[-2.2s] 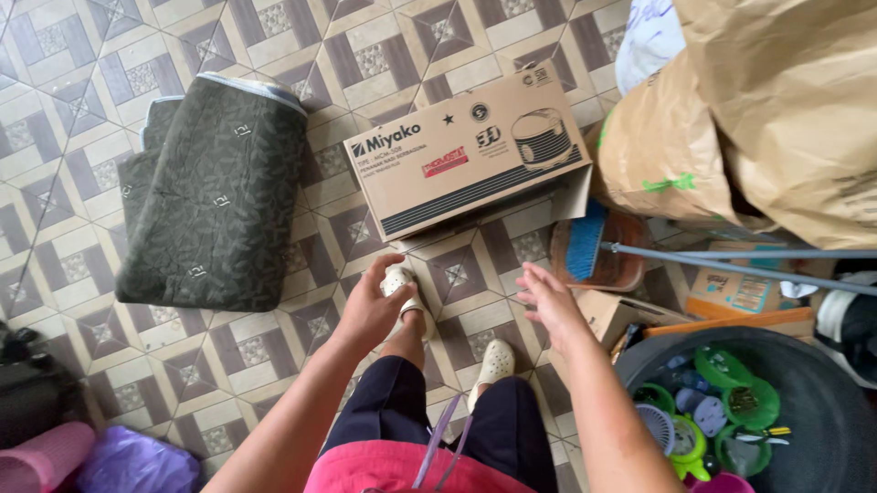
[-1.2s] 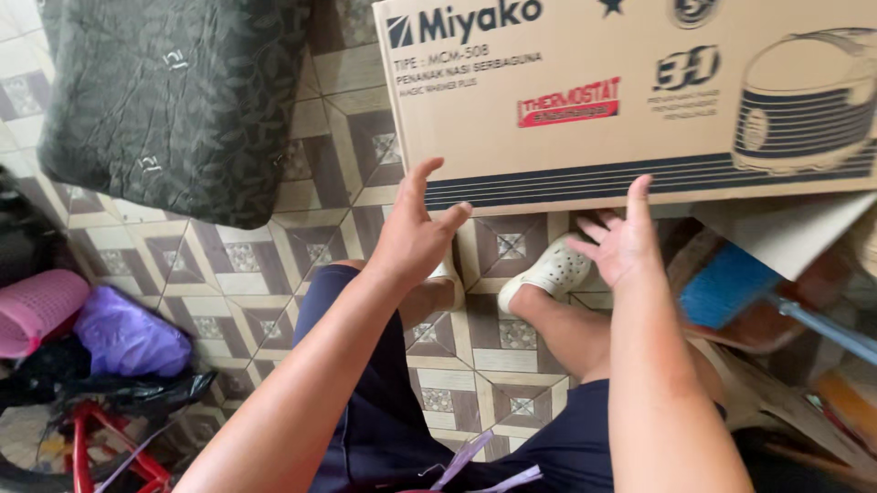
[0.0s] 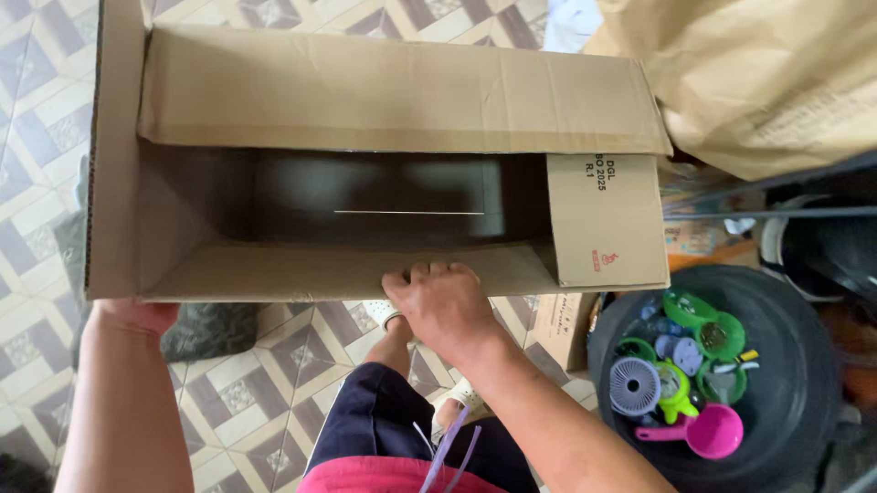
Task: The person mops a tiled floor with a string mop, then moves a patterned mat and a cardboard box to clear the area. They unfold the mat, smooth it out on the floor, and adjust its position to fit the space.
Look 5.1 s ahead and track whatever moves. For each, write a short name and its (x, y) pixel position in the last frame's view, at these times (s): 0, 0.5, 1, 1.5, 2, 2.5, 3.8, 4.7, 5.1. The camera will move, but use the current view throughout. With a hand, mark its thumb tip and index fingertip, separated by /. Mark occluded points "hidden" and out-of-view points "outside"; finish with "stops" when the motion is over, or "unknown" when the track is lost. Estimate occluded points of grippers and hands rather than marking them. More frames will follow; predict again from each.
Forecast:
large Miyako cardboard box: (377, 164) (735, 324) outside outside (796, 400) (796, 400) hidden hidden hidden
left hand: (121, 218)/(152, 200) (514, 315)/(502, 257) (635, 383)/(612, 315) (601, 385)/(576, 317) (434, 304)/(419, 254) (245, 242)/(233, 211) (60, 238)/(57, 230) outside (19, 173)/(15, 181)
right hand: (411, 298)/(406, 289) (660, 408)/(650, 394) (767, 487)/(761, 465) (799, 418)/(808, 392) (549, 280)/(568, 220) (330, 242)/(317, 194) (82, 135)/(48, 121) (24, 107)/(13, 110) (67, 108)/(66, 107)

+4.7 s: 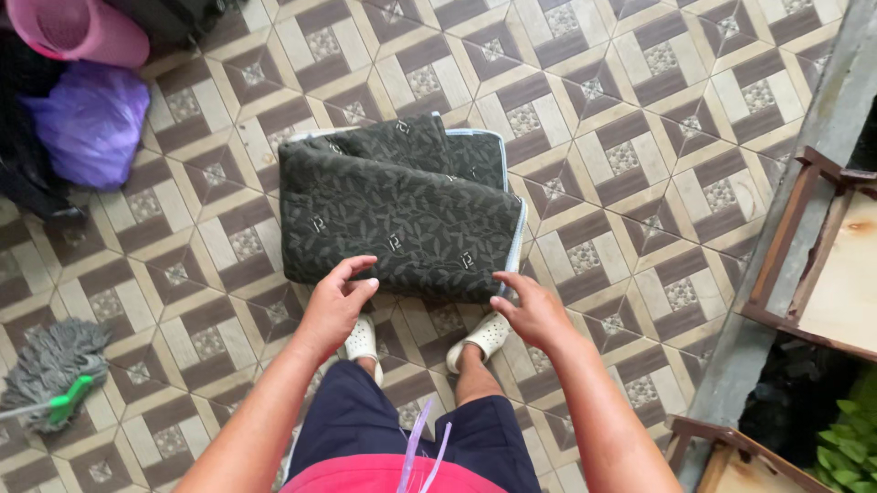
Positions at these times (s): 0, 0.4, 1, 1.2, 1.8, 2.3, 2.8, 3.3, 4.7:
dark green leaf-patterned mat: (397, 208) (397, 208) (397, 208) (411, 221) (399, 204) (455, 216) (479, 240) (516, 152) (667, 226)
left hand: (375, 282)/(376, 259) (439, 263)/(436, 243) (424, 252)/(422, 237) (429, 248)/(428, 234) (466, 246)/(438, 155) (459, 318)/(454, 294) (524, 328)/(523, 314) (525, 233)/(530, 199) (653, 324)/(659, 281)
right hand: (492, 301)/(496, 272) (510, 253)/(516, 237) (489, 263)/(527, 259) (483, 257)/(491, 260) (422, 341)/(411, 334) (506, 315)/(496, 296) (544, 347)/(581, 250) (574, 223)/(608, 168) (726, 324)/(727, 313)

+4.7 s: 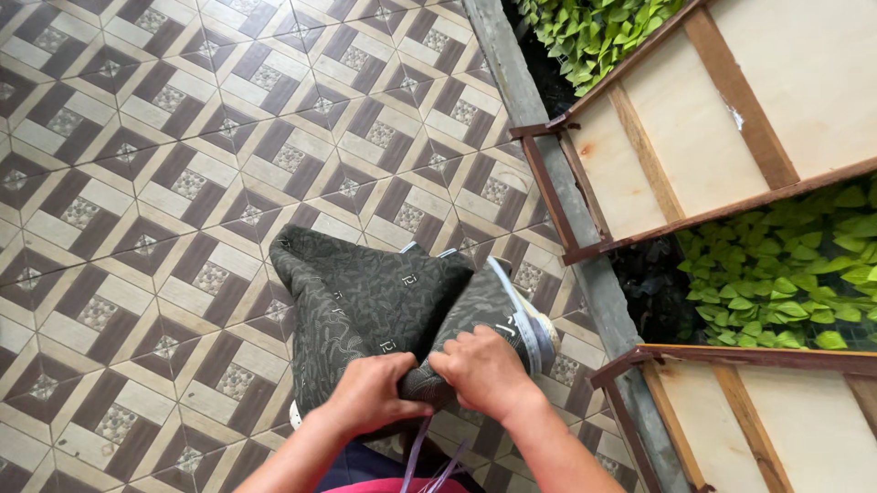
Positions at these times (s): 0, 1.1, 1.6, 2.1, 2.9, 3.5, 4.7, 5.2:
dark green leaf-patterned mat: (397, 312) (443, 399) (470, 453) outside (436, 397) (428, 360) (449, 376) (442, 432)
left hand: (421, 408)/(408, 368) (336, 405)/(370, 371) (368, 345)/(383, 323) (395, 210)/(404, 191) (304, 356)/(313, 342) (346, 415)/(373, 398) (439, 420)/(469, 393) (386, 327)/(381, 320)
right hand: (457, 375)/(448, 370) (458, 475)/(456, 468) outside outside outside (367, 426)/(377, 416) (420, 458)/(443, 457) outside

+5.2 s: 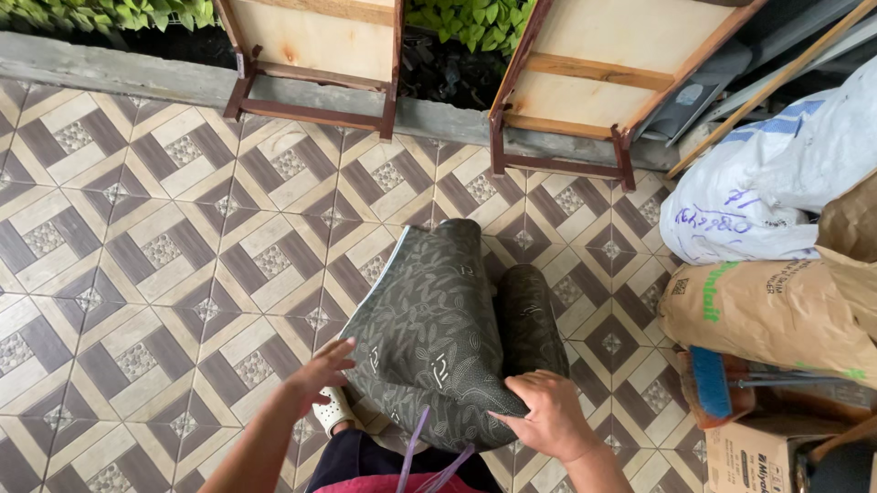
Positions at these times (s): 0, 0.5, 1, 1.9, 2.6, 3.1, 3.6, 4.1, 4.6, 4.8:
dark green leaf-patterned mat: (445, 336) (426, 322) (344, 313) (348, 326) (359, 278) (366, 331) (381, 236) (364, 259) (381, 264) (381, 264)
left hand: (348, 339)/(345, 339) (351, 306)/(311, 289) (229, 321)/(127, 304) (90, 276)/outside (46, 343)/outside (78, 321)/outside outside (68, 336)/(1, 327) (185, 370)/(176, 356) (215, 371)/(211, 351)
right hand: (491, 413)/(504, 385) (486, 441)/(509, 417) (489, 388)/(481, 337) (534, 320)/(524, 294) (476, 405)/(462, 378) (471, 384)/(464, 360) (621, 254)/(609, 233) (472, 405)/(473, 374) (460, 431)/(463, 409) (462, 444)/(464, 421)

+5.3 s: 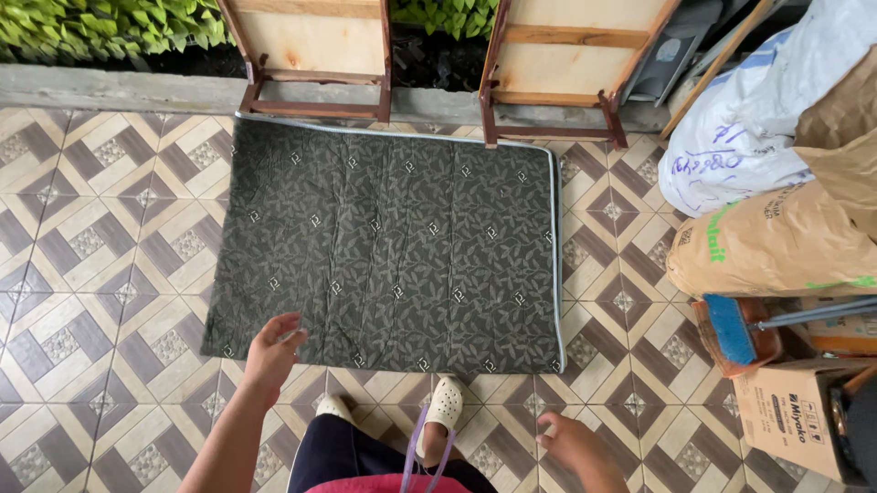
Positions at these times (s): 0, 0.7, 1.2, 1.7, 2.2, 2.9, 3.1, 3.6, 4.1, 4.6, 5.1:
left hand: (302, 332)/(298, 316) (88, 365)/(90, 343) (34, 368)/(35, 348) outside/(3, 266) outside (4, 78)/(24, 66) (46, 66)/(71, 59) (119, 52)/(147, 52) (132, 72)/(155, 70) (178, 106)/(193, 101) (247, 137)/(250, 131)
right hand: (541, 440)/(544, 423) (279, 340)/(284, 318) (202, 300)/(205, 284) (174, 247)/(181, 233) (29, 186)/(32, 155) (95, 130)/(113, 112) (110, 124)/(132, 109) (132, 110)/(156, 102) (95, 128)/(129, 119) (135, 180)/(161, 177) (196, 202)/(217, 201)

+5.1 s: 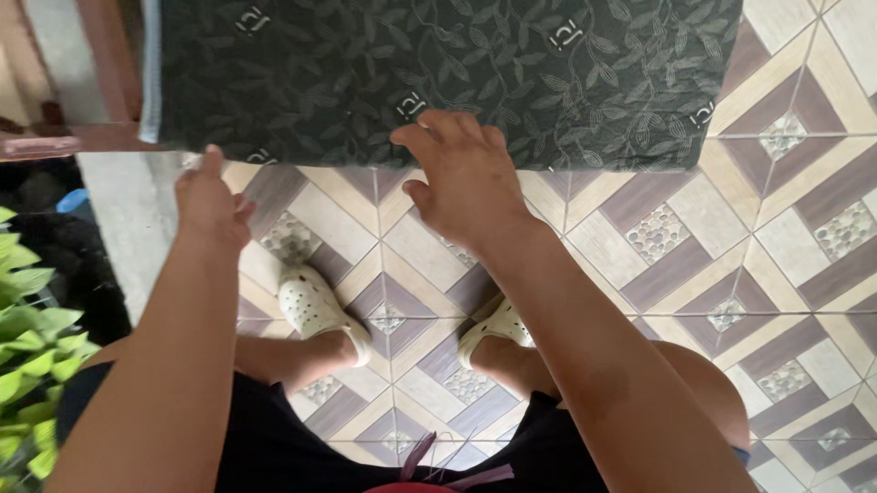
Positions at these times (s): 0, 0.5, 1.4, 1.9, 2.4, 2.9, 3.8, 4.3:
dark green leaf-patterned mat: (438, 75) (439, 62) (454, 65) (417, 54) (457, 56) (474, 46) hidden hidden
left hand: (213, 152)/(202, 163) (265, 65)/(250, 37) (466, 129)/(479, 100) (471, 132)/(482, 70) (520, 172)/(545, 106) (678, 188)/outside unknown
right hand: (411, 193)/(401, 137) (406, 134)/(415, 81) (508, 89)/(508, 14) (670, 109)/(690, 60) (784, 137)/(830, 88) (763, 55)/(780, 69) unknown

